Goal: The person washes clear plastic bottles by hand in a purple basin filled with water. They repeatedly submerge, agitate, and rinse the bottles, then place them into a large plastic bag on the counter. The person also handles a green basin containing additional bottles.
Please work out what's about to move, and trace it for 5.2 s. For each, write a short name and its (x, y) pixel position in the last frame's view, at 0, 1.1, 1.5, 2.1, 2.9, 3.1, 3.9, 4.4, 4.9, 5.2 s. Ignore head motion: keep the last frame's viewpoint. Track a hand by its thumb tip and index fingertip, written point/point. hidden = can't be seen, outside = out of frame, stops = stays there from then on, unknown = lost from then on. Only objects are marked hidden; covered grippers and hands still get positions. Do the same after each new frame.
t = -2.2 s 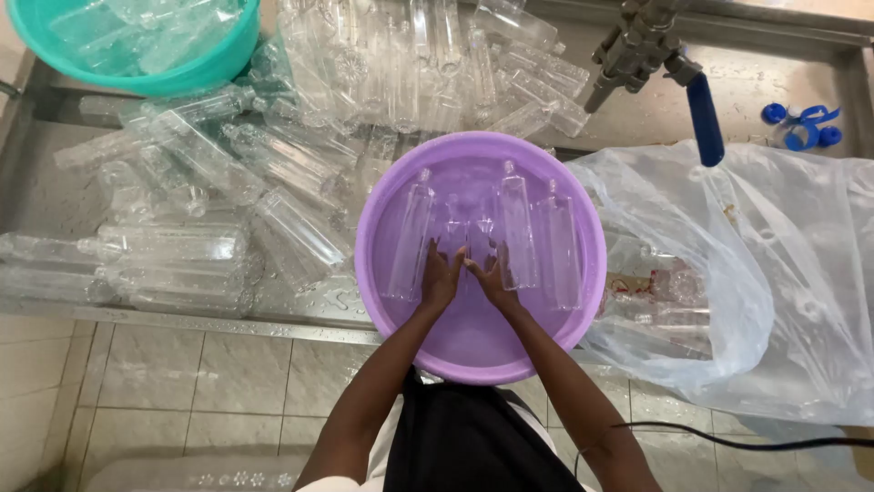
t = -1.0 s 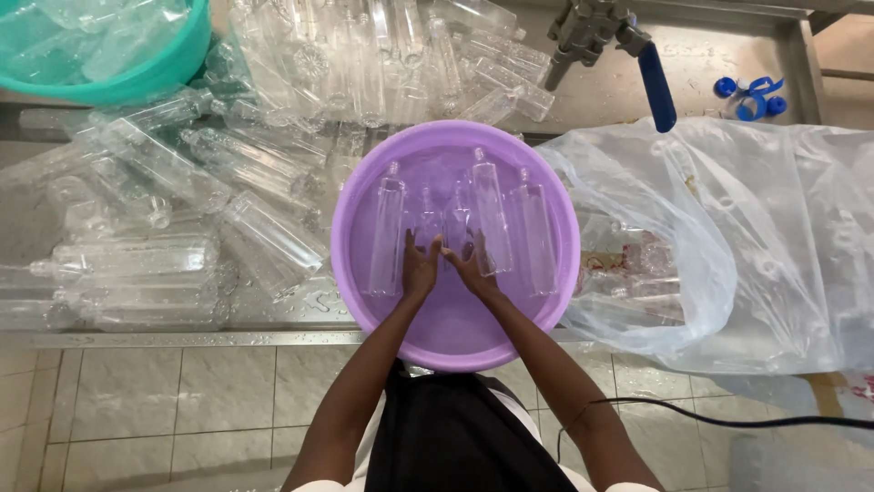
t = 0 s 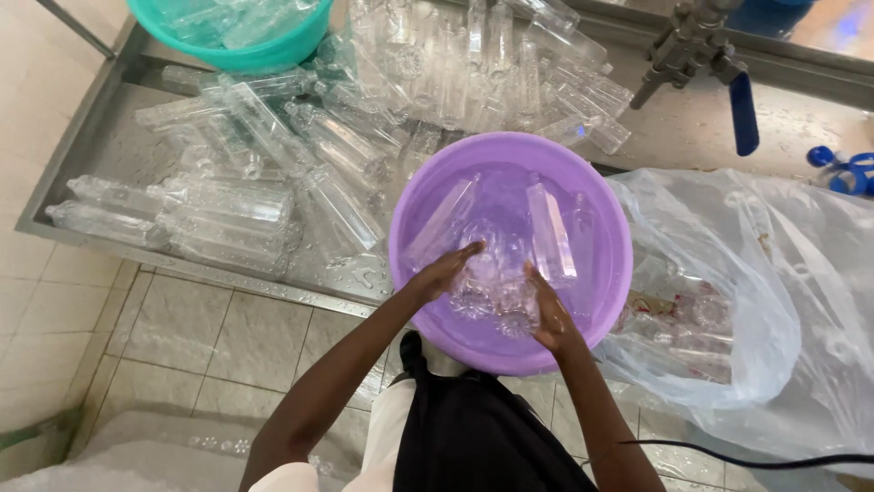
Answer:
clear plastic bottle: (477, 273) (487, 310) (479, 292) (487, 327) (485, 305) (489, 317) (479, 322) (478, 301) (431, 277) (414, 272)
clear plastic bottle: (515, 284) (538, 320) (541, 300) (550, 340) (534, 314) (550, 326) (552, 323) (553, 317) (521, 305) (500, 301)
left hand: (480, 243)/(483, 252) (488, 273)/(465, 250) (495, 260)/(479, 252) (511, 280)/(474, 254) (501, 283)/(475, 256) (504, 286)/(474, 259) (484, 288)/(470, 286) (478, 259)/(516, 284) (411, 232)/(460, 260) (380, 226)/(446, 257)
right hand: (521, 285)/(528, 258) (564, 313)/(551, 302) (551, 355)/(560, 285) (561, 313)/(541, 303) (568, 323)/(557, 302) (574, 338)/(539, 310) (591, 329)/(561, 301) (594, 299)/(521, 292) (540, 285)/(470, 270) (525, 273)/(457, 264)

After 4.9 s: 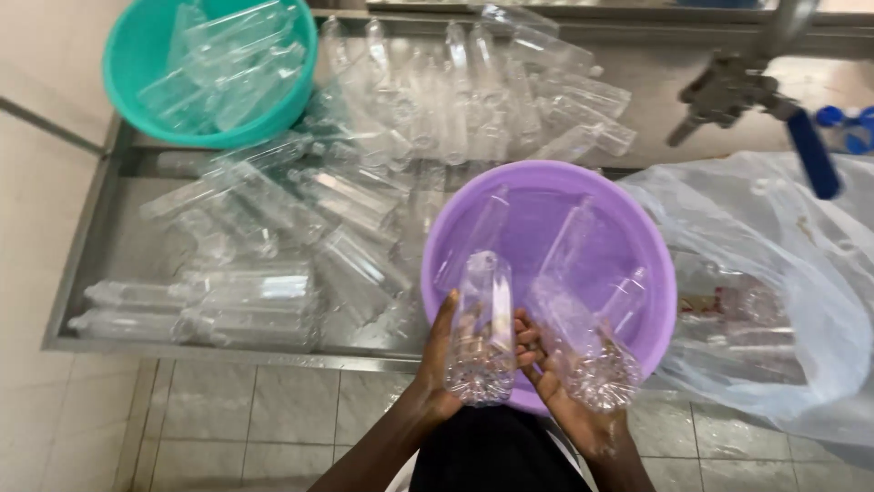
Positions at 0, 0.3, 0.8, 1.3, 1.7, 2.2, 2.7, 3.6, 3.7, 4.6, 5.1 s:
clear plastic bottle: (481, 328) (461, 327) (343, 284) (357, 150) stops
clear plastic bottle: (580, 342) (557, 340) (389, 282) (363, 109) stops
clear plastic bottle: (568, 243) (568, 243) (568, 243) (568, 243) (540, 232) (535, 261) (527, 252) stops
clear plastic bottle: (621, 307) (621, 307) (621, 307) (621, 307) (591, 301) (578, 274) (569, 257) (565, 254) (562, 261) stops
left hand: (458, 294)/(509, 308) (426, 293)/(497, 311) (312, 271)/(371, 254) (337, 177)/(310, 180) (552, 250)/(523, 209) (552, 262)/(523, 243) (542, 263)/(511, 240) stops
right hand: (600, 323)/(521, 316) (581, 312)/(507, 312) (459, 292)/(469, 268) (587, 341)/(625, 342) (573, 291)/(610, 297) (557, 264)/(595, 261) (552, 258)/(591, 254) (535, 264)/(584, 252) stops

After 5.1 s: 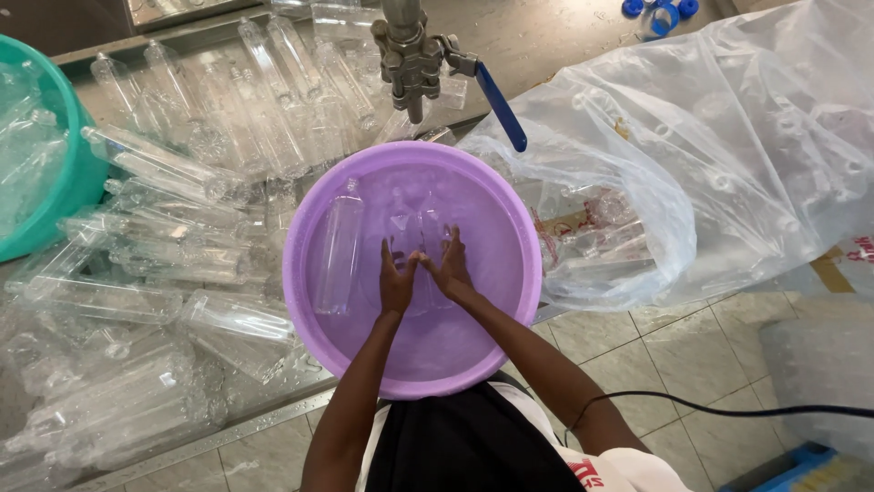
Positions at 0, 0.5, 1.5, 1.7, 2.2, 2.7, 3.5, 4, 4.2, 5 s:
clear plastic bottle: (403, 246) (403, 247) (405, 243) (405, 242) (404, 239) (404, 240) (405, 237) (414, 262) (419, 290) (408, 311)
clear plastic bottle: (434, 243) (434, 243) (435, 238) (436, 238) (434, 234) (435, 235) (435, 233) (453, 257) (471, 286) (469, 309)
left hand: (419, 250)/(382, 235) (420, 248)/(383, 233) (420, 248)/(385, 232) (420, 249)/(384, 234) (421, 247)/(386, 232) (422, 249)/(388, 233) (418, 244)/(388, 231) (397, 257)/(406, 236) (377, 294)/(401, 248) (382, 271)/(386, 254)
right hand: (413, 255)/(455, 222) (415, 255)/(453, 223) (416, 253)/(457, 221) (414, 252)/(456, 222) (415, 253)/(458, 221) (415, 253)/(459, 220) (415, 252)/(456, 219) (482, 275)/(461, 238) (487, 260)/(482, 262) (475, 283)/(460, 271)

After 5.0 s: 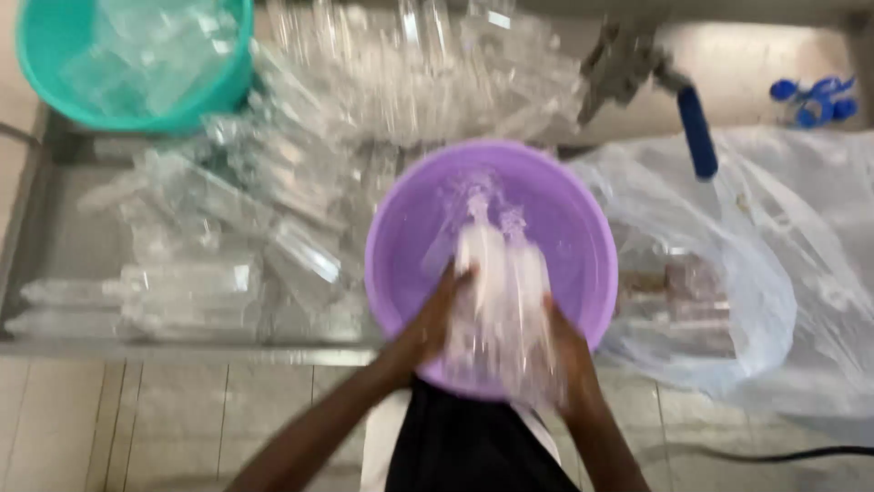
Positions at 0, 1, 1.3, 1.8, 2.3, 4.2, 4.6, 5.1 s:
clear plastic bottle: (475, 301) (476, 315) (476, 312) (466, 305) (478, 301) (335, 291) (154, 195) (118, 95)
clear plastic bottle: (530, 321) (530, 333) (538, 334) (523, 323) (546, 325) (383, 288) (208, 160) (95, 25)
left hand: (473, 254)/(470, 242) (459, 314)/(463, 265) (462, 278)/(467, 273) (453, 275)/(472, 286) (451, 338)/(455, 284) (312, 270)/(374, 248) (122, 207)/(162, 163) (132, 77)/(92, 88)
right hand: (548, 299)/(532, 283) (547, 295)/(508, 291) (550, 306)/(510, 298) (544, 311)/(525, 296) (561, 413)/(573, 322) (434, 286)/(437, 264) (471, 308)/(471, 296) (516, 335)/(519, 324)

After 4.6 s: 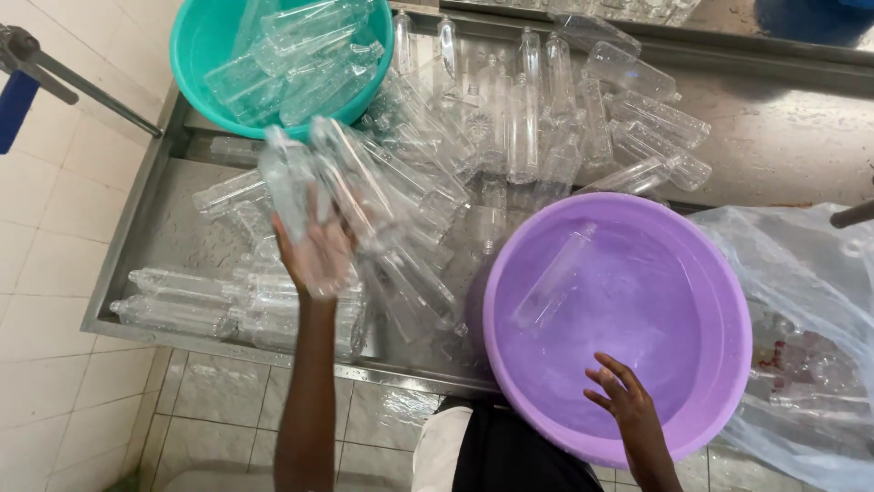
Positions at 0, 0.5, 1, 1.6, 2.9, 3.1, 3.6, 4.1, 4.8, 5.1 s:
clear plastic bottle: (300, 212) (248, 100) hidden hidden hidden hidden hidden hidden hidden hidden
clear plastic bottle: (358, 184) (243, 34) hidden hidden hidden hidden hidden hidden hidden hidden
clear plastic bottle: hidden hidden hidden hidden (794, 395) (774, 422) (628, 404) (640, 423) (564, 362) (556, 328)
clear plastic bottle: hidden hidden hidden hidden (853, 439) (862, 460) (730, 413) (759, 441) (659, 305) (659, 305)
left hand: (273, 221)/(311, 181) (267, 85)/(225, 90) (377, 189)/(377, 176) (633, 315)/(637, 300) outside/(819, 354) outside/(804, 368) (638, 364)/(603, 320) (656, 356)/(640, 346) (564, 330)/(546, 338) (577, 313)/(534, 287)
right hand: (604, 372)/(593, 355) (627, 400)/(624, 386) (665, 401)/(664, 390) (788, 412)/(827, 413) outside/(827, 400) (829, 432)/(786, 413) (737, 388)/(687, 369) (778, 401)/(679, 383) (699, 375)/(651, 368) (660, 338)/(713, 302)

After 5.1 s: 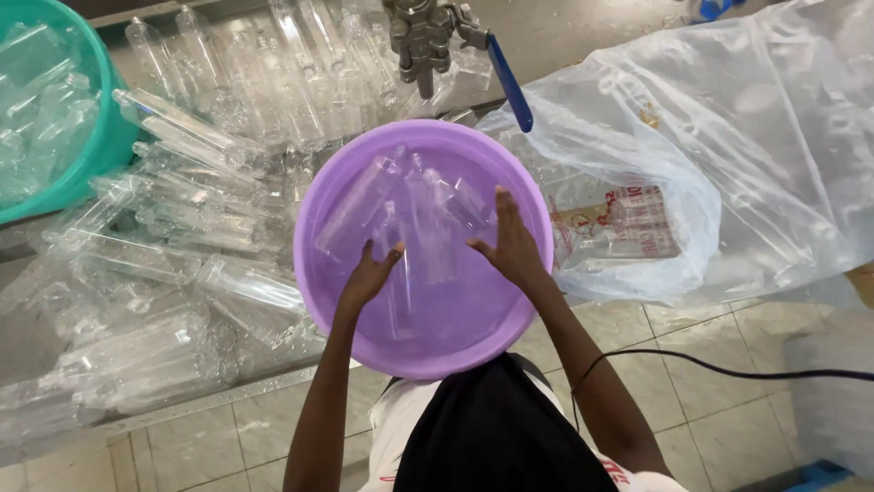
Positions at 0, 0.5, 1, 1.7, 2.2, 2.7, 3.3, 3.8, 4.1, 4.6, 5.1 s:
clear plastic bottle: (396, 271) (404, 267) (404, 259) (416, 249) (419, 243) (405, 249) (414, 246) (409, 244) (420, 242) (404, 238) (414, 242)
clear plastic bottle: (462, 208) (488, 256) (463, 274) (429, 252) (453, 244) (508, 268) (495, 276) (497, 284) (466, 260) (451, 257) (493, 287)
left hand: (401, 251)/(369, 241) (404, 242)/(380, 235) (422, 236)/(392, 221) (430, 240)/(403, 212) (428, 236)/(402, 209) (389, 215)/(388, 214) (417, 240)/(401, 215) (399, 215)/(403, 209) (427, 242)/(405, 210) (428, 227)/(422, 202) (434, 244)/(406, 210)
right hand: (464, 244)/(497, 191) (446, 243)/(485, 216) (433, 245)/(479, 218) (445, 260)/(451, 238) (487, 217)/(473, 225) (421, 268)/(470, 228) (418, 270)/(473, 227) (424, 268)/(473, 232) (429, 251)/(470, 226) (415, 255)/(432, 232) (431, 267)/(473, 228)

